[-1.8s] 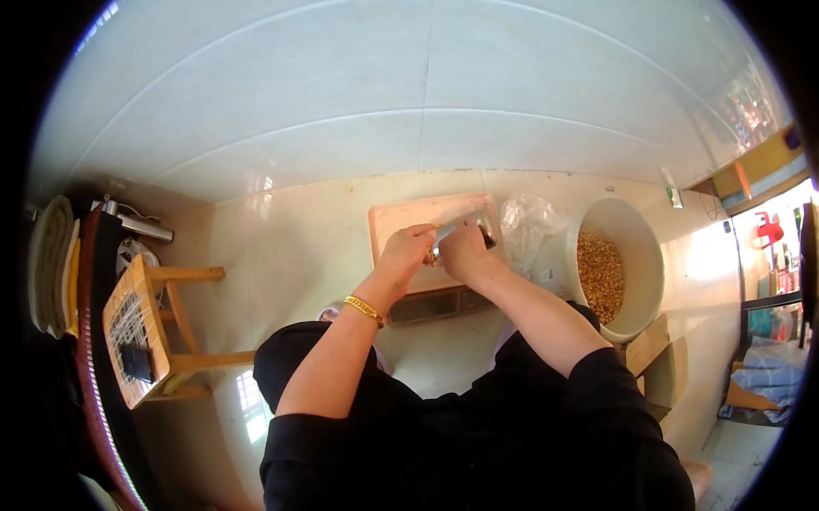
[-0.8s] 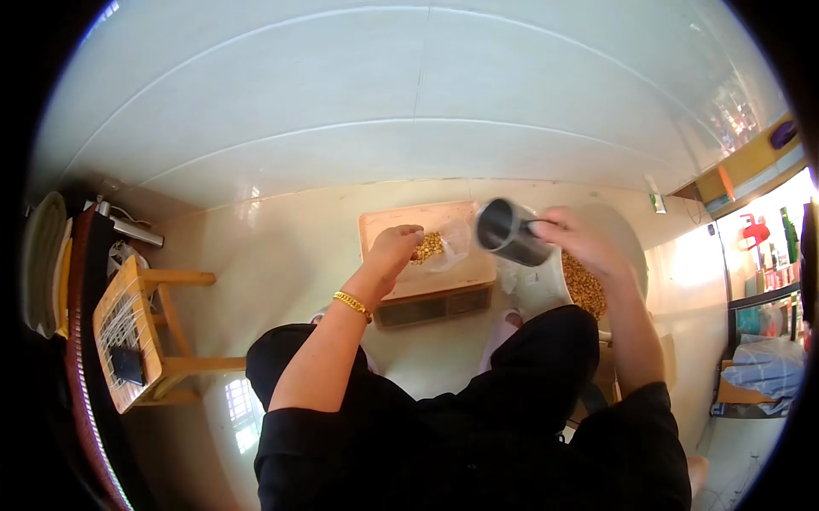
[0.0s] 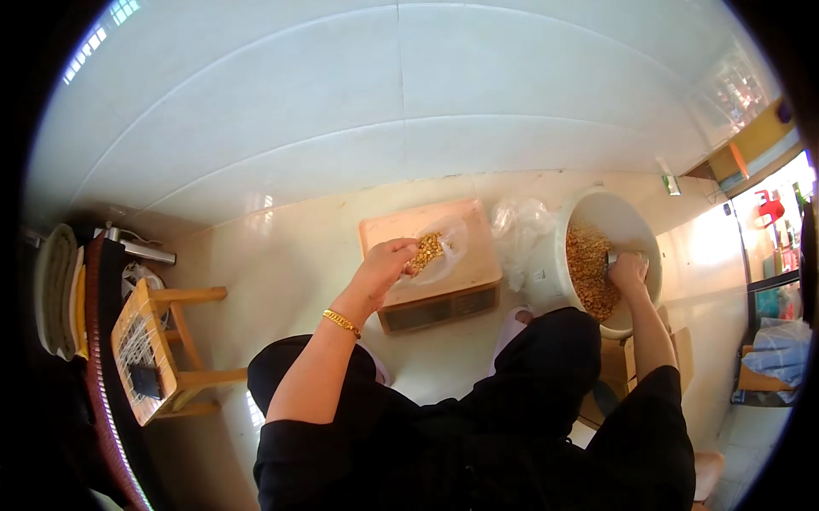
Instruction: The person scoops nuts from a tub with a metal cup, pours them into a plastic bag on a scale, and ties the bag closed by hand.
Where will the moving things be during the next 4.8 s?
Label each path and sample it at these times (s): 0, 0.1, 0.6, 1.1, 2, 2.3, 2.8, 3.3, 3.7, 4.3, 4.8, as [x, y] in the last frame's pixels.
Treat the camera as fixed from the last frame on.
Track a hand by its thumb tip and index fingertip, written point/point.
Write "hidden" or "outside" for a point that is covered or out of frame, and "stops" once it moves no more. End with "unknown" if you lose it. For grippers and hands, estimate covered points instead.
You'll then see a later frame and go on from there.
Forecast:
metal cup with black handle: [619, 263] [615, 259] [583, 269] [607, 266] [445, 251] [425, 246] [412, 230] [430, 225] [457, 207] [487, 201] [497, 202]
clear plastic bag of nuts: [433, 250] [432, 248] [437, 249] [438, 252] [413, 264] [408, 269] [403, 273] [411, 265] [414, 261] [420, 252] [420, 252]
left hand: [415, 247]/[421, 245] [413, 245]/[419, 244] [425, 244]/[430, 243] [427, 248]/[430, 244] [401, 245]/[405, 240] [400, 246]/[404, 241] [393, 245]/[402, 244] [393, 246]/[396, 241] [380, 255]/[372, 241] [461, 284]/[465, 272] [477, 282]/[481, 277]
right hand: [612, 264]/[619, 266] [603, 262]/[609, 263] [582, 264]/[583, 270] [628, 274]/[624, 282] [444, 241]/[456, 251] [403, 263]/[413, 261] [410, 266]/[412, 267] [418, 245]/[424, 244] [471, 192]/[470, 206] [502, 193]/[497, 195] [513, 197]/[507, 203]

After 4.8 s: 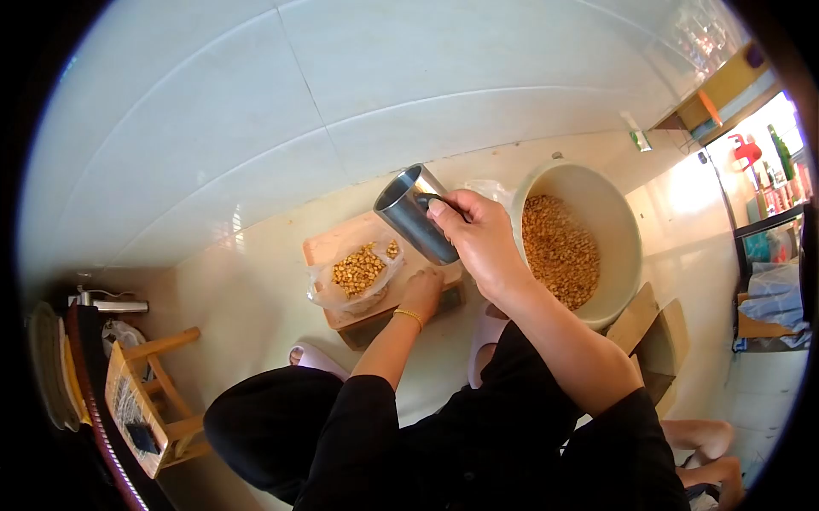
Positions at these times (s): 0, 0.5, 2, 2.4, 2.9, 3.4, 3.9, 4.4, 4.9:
metal cup with black handle: [418, 215] [415, 215] [422, 203] [386, 239] [486, 195] [543, 252] [547, 259] [589, 258] [413, 267]
clear plastic bag of nuts: [357, 273] [357, 273] [367, 273] [364, 289] [344, 292] [344, 287] [358, 282] [353, 293] [348, 297]
left hand: [433, 288]/[436, 281] [431, 283]/[433, 280] [386, 297]/[385, 274] [348, 322]/[348, 304] [332, 321]/[331, 314] [338, 322]/[332, 311] [352, 315]/[347, 292] [326, 319]/[322, 285] [326, 313]/[321, 303]
right hand: [437, 206]/[432, 212] [431, 203]/[429, 209] [430, 190]/[433, 195] [400, 212]/[414, 233] [527, 183]/[524, 194] [541, 253]/[549, 248] [543, 242]/[546, 253] [619, 249]/[619, 265] [446, 253]/[451, 263]

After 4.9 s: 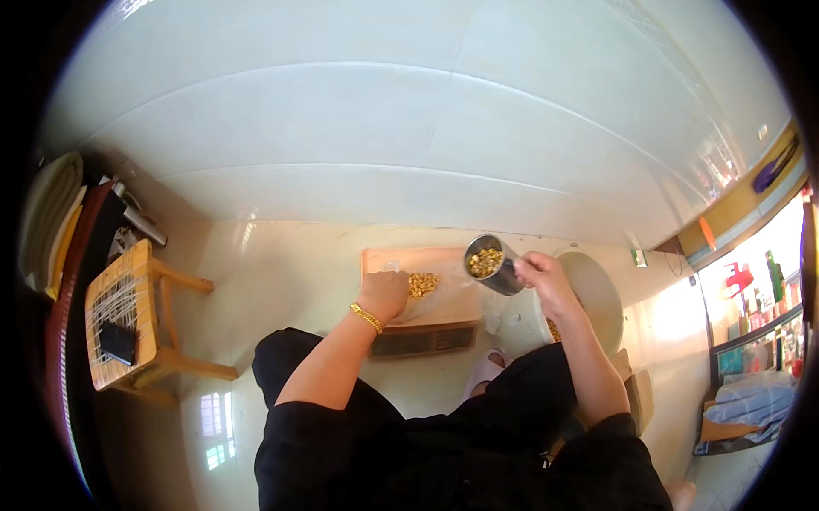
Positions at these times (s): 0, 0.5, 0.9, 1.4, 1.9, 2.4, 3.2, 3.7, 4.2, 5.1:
metal cup with black handle: [494, 266] [442, 261] [455, 265] stops
clear plastic bag of nuts: [425, 285] [407, 283] stops
left hand: [399, 293]/[397, 285] [385, 301]/[387, 289] [415, 330]/[413, 315] [411, 340]/[407, 330] stops
right hand: [518, 260]/[517, 269] [442, 271]/[452, 272] [450, 274]/[459, 273] [454, 272]/[464, 275] stops

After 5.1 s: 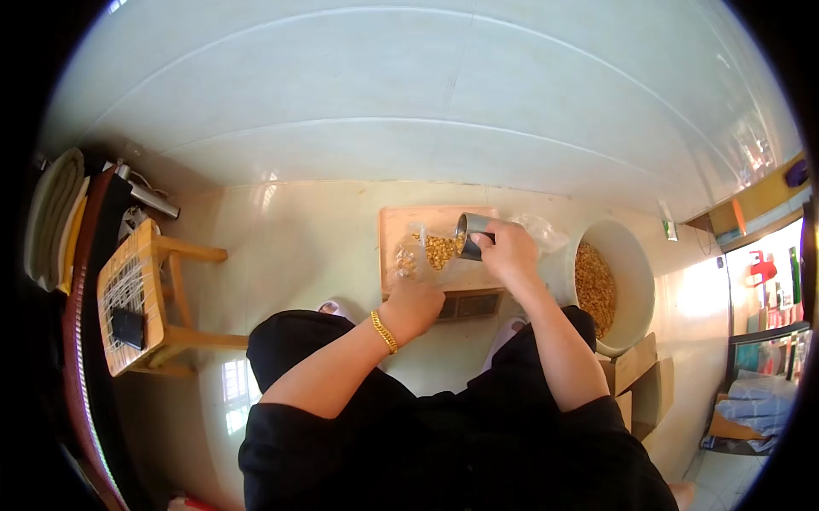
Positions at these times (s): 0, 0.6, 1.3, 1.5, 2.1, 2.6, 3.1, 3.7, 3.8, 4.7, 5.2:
metal cup with black handle: [482, 236] [482, 237] [475, 234] [507, 224] [591, 308] stops
left hand: [431, 311]/[429, 300] [431, 313]/[428, 304] [432, 314]/[428, 304] [431, 310]/[427, 299] [436, 310]/[431, 299] [434, 310]/[429, 297] [439, 314]/[436, 300] [434, 308]/[430, 300] [437, 308]/[432, 300] [428, 297]/[438, 277] [401, 286]/[414, 257]
right hand: [477, 235]/[488, 237] [478, 238]/[488, 241] [481, 230]/[487, 233] [533, 216]/[531, 223] [591, 315]/[592, 320] [590, 297]/[595, 299] [505, 278]/[506, 270] [477, 292]/[476, 279] [479, 287]/[481, 271] [454, 273]/[457, 261] [486, 277]/[491, 271]

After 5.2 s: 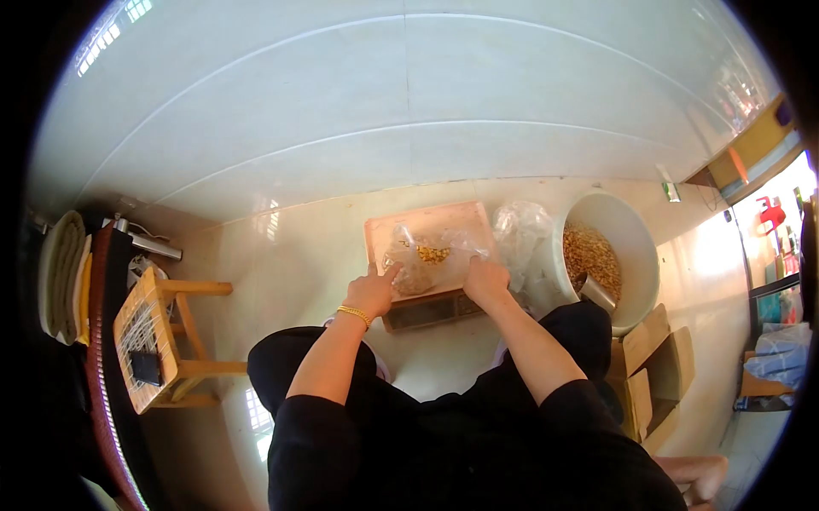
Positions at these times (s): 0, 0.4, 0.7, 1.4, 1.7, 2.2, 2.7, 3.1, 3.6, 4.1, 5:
left hand: [387, 296]/[397, 265] [420, 297]/[420, 275] [440, 291]/[439, 267] [455, 254]/[448, 232] [403, 270]/[391, 248] [420, 282]/[415, 275] [404, 287]/[401, 282] [407, 286]/[403, 279] [409, 287]/[405, 280] [408, 286]/[402, 282] [402, 284]/[402, 281]
right hand: [473, 273]/[478, 266] [449, 259]/[448, 255] [459, 247]/[453, 241] [472, 255]/[467, 247] [467, 259]/[462, 255] [460, 259]/[459, 244] [448, 265]/[449, 253] [454, 265]/[456, 256] [444, 254]/[450, 248] [465, 256]/[469, 245] [460, 282]/[462, 282]

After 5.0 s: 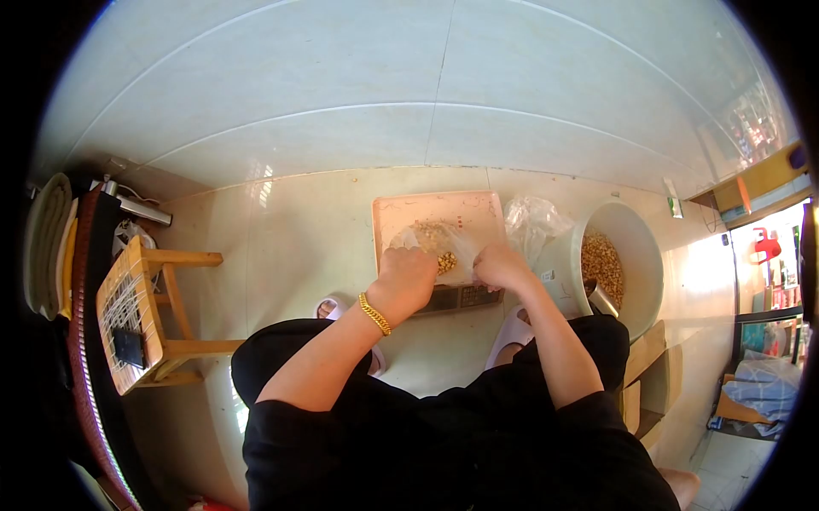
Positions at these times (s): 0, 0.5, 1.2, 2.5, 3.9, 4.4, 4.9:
clear plastic bag of nuts: [434, 252] [425, 248] [433, 258] [436, 270] [437, 270] [435, 268] [442, 268]
left hand: [420, 277]/[419, 273] [427, 272]/[436, 261] [445, 260]/[452, 255] [422, 266]/[425, 259] [426, 255]/[429, 266] [419, 250]/[420, 255] [437, 238]/[435, 236]
right hand: [479, 279]/[480, 280] [456, 244]/[443, 231] [447, 265]/[440, 257] [430, 258]/[430, 263] [441, 258]/[437, 256] [439, 255]/[436, 255] [445, 246]/[439, 257]

